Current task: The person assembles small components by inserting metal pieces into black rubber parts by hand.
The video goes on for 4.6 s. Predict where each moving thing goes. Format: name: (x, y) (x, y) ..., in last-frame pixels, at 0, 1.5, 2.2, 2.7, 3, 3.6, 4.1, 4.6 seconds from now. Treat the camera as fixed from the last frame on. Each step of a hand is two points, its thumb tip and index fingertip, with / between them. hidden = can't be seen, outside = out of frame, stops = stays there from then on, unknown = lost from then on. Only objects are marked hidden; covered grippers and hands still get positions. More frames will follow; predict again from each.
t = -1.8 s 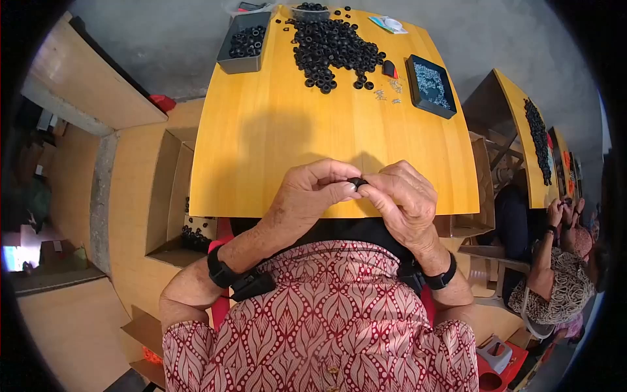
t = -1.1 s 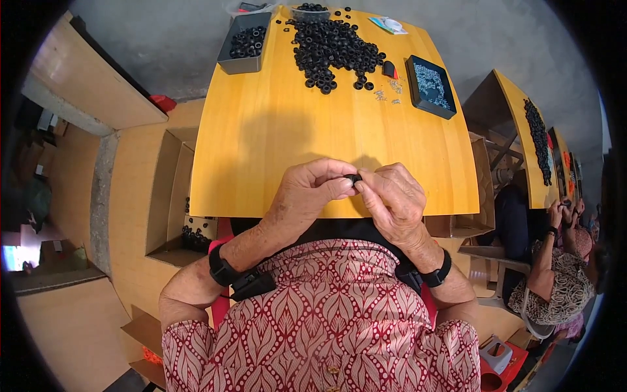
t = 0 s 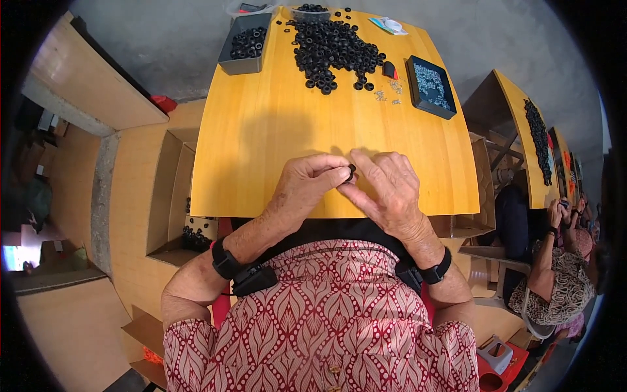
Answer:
black round rubber shell: (350, 172) (351, 184) (344, 193) (369, 198) (379, 199) (435, 206) (433, 201) (374, 176)
small black plunger insert: (353, 168) (356, 179) (366, 186) (376, 193) (386, 194) (445, 204) (442, 199) hidden
left hand: (346, 173)/(352, 173) (347, 159)/(354, 161) (353, 146)/(386, 159) (361, 206)/(365, 187) (372, 214)/(377, 191) (424, 229)/(432, 201) (426, 221)/(435, 193) (373, 186)/(373, 178)
right hand: (349, 183)/(357, 160) (347, 183)/(365, 184) (337, 195)/(353, 187) (365, 197)/(382, 186) (372, 203)/(391, 181) (410, 206)/(451, 183) (417, 201)/(452, 179) (376, 184)/(389, 161)

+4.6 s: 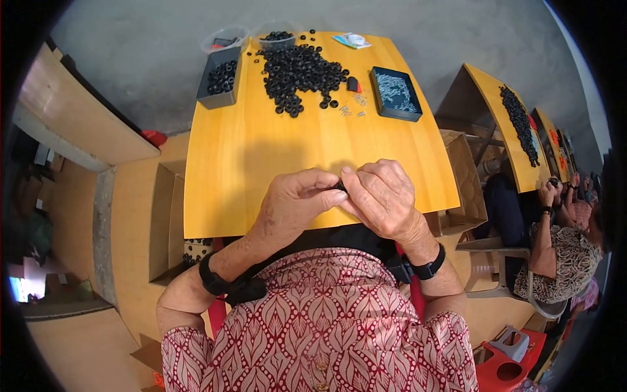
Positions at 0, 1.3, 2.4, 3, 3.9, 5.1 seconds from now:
black round rubber shell: (339, 186) (329, 195) stops
left hand: (339, 195)/(340, 188) (324, 196)/(329, 193) (324, 199)/(328, 192) (322, 198)/(325, 194) (326, 197)/(330, 189) (326, 196)/(330, 183)
right hand: (343, 194)/(349, 170) (328, 204)/(329, 176) (327, 205)/(327, 175) (325, 204)/(329, 177) (328, 205)/(330, 171) (344, 189)/(340, 178)

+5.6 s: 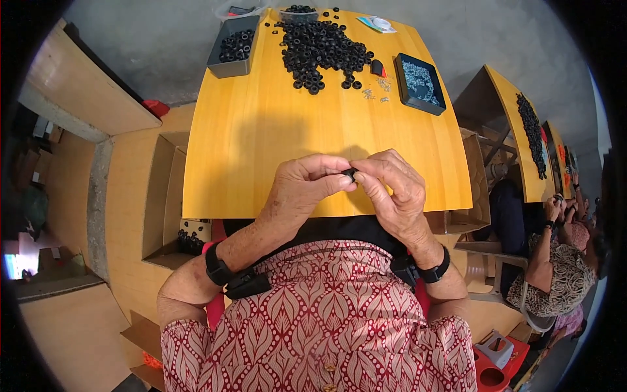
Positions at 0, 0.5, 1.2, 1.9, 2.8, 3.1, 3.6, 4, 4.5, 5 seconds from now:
black round rubber shell: (348, 175) (345, 171) (339, 164) (323, 105) (301, 42) hidden hidden hidden hidden hidden
small black plunger insert: (355, 171) (350, 168) (361, 157) (366, 142) (371, 135) (368, 136) (372, 132) (379, 132) (359, 121) (361, 117)
left hand: (345, 180)/(349, 168) (339, 174)/(343, 161) (336, 164)/(339, 147) (319, 113)/(323, 109) (295, 40)/(301, 36) outside (318, 66)/(318, 61) (316, 71)/(319, 67) (317, 74)/(321, 67) (309, 76)/(310, 70)
right hand: (360, 176)/(358, 163) (346, 182)/(349, 156) (364, 165)/(364, 154) (371, 146)/(369, 139) (376, 141)/(375, 135) (373, 142)/(373, 136) (377, 139)/(375, 131) (384, 139)/(384, 129) (367, 129)/(366, 117) (339, 79)/(342, 77)

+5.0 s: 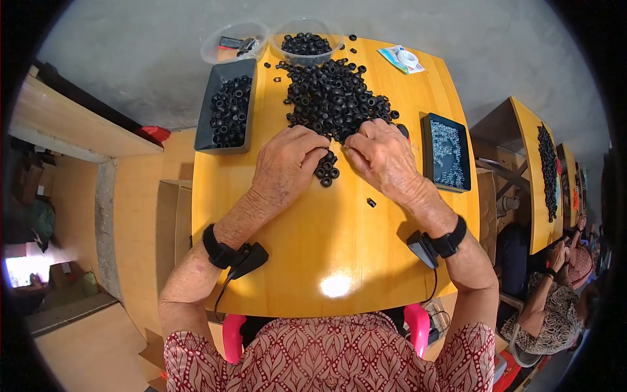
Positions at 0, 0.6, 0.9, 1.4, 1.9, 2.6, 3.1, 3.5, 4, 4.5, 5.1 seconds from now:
black round rubber shell: hidden hidden hidden hidden hidden (346, 173) (356, 199) (363, 206) (364, 209) (347, 203) (349, 207)
small metal spring: hidden hidden hidden hidden hidden (368, 175) (372, 193) (375, 202) (369, 203) hidden hidden
left hand: (319, 151)/(320, 143) (311, 158)/(311, 150) (316, 159)/(318, 151) (322, 163)/(334, 156) (324, 154)/(335, 142) (338, 175)/(347, 163) (352, 207)/(358, 186) (360, 215)/(363, 196) (358, 216)/(362, 201) (341, 209)/(346, 194) (346, 214)/(348, 198)
right hand: (352, 152)/(355, 149) (352, 148)/(353, 139) (353, 151)/(352, 142) (361, 147)/(362, 140) (357, 148)/(361, 145) (375, 173)/(374, 168) (376, 194)/(376, 187) (380, 202)/(382, 195) (373, 208)/(374, 202) (397, 200)/(397, 189) (372, 221)/(376, 212)

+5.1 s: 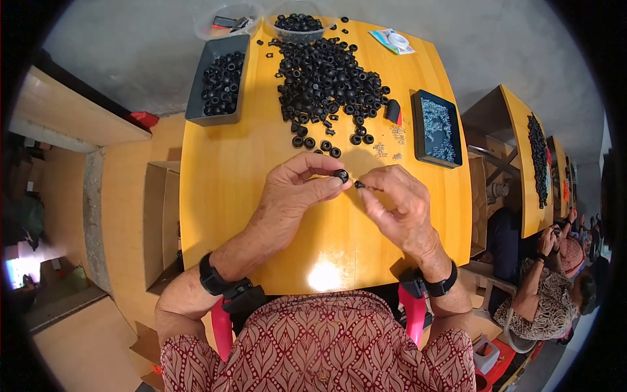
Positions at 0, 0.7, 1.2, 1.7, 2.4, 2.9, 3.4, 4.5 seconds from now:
small black plunger insert: (360, 184) (354, 194) (358, 198) (365, 198) (368, 194) (370, 192) (362, 193) (356, 189)
black round rubber shell: (341, 176) (350, 177) (353, 183) (354, 190) (359, 196) (357, 195) hidden (353, 194)
left hand: (338, 183)/(339, 167) (345, 188)/(344, 169) (345, 189)/(347, 172) (346, 194)/(351, 177) (351, 200)/(355, 185) (353, 200)/(355, 186) unknown
right hand: (364, 192)/(369, 182) (360, 203)/(364, 192) (363, 204)/(369, 194) (367, 205)/(374, 192) (371, 201)/(374, 189) (375, 199)/(377, 187) (370, 202)/(372, 188) (354, 204)/(357, 183)

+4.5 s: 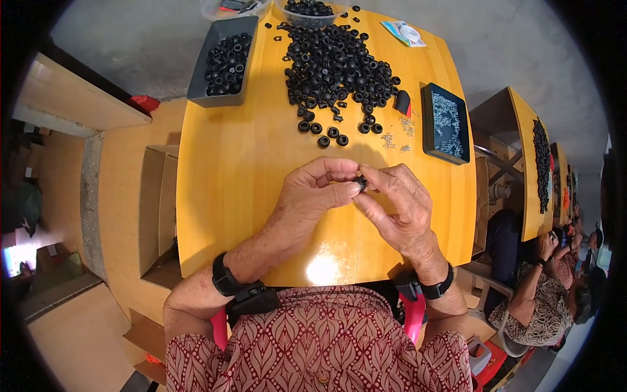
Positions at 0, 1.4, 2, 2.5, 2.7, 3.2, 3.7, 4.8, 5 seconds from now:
black round rubber shell: (359, 184) (362, 186) (360, 188) (365, 192) (360, 194) (357, 191) (363, 188) (148, 178) (161, 182)
left hand: (353, 187)/(353, 168) (358, 186)/(363, 187) (357, 193)/(360, 187) (361, 196)/(364, 194) (358, 197)/(362, 195) (358, 197)/(360, 195) (360, 191)/(362, 190) (148, 182)/(147, 167) (152, 192)/(156, 172)
right hand: (360, 195)/(364, 172) (363, 197)/(370, 171) (362, 198)/(369, 179) (363, 200)/(373, 183) (359, 201)/(368, 184) (361, 201)/(368, 191) (363, 197)/(372, 180) (350, 193)/(349, 187) (342, 198)/(341, 192)

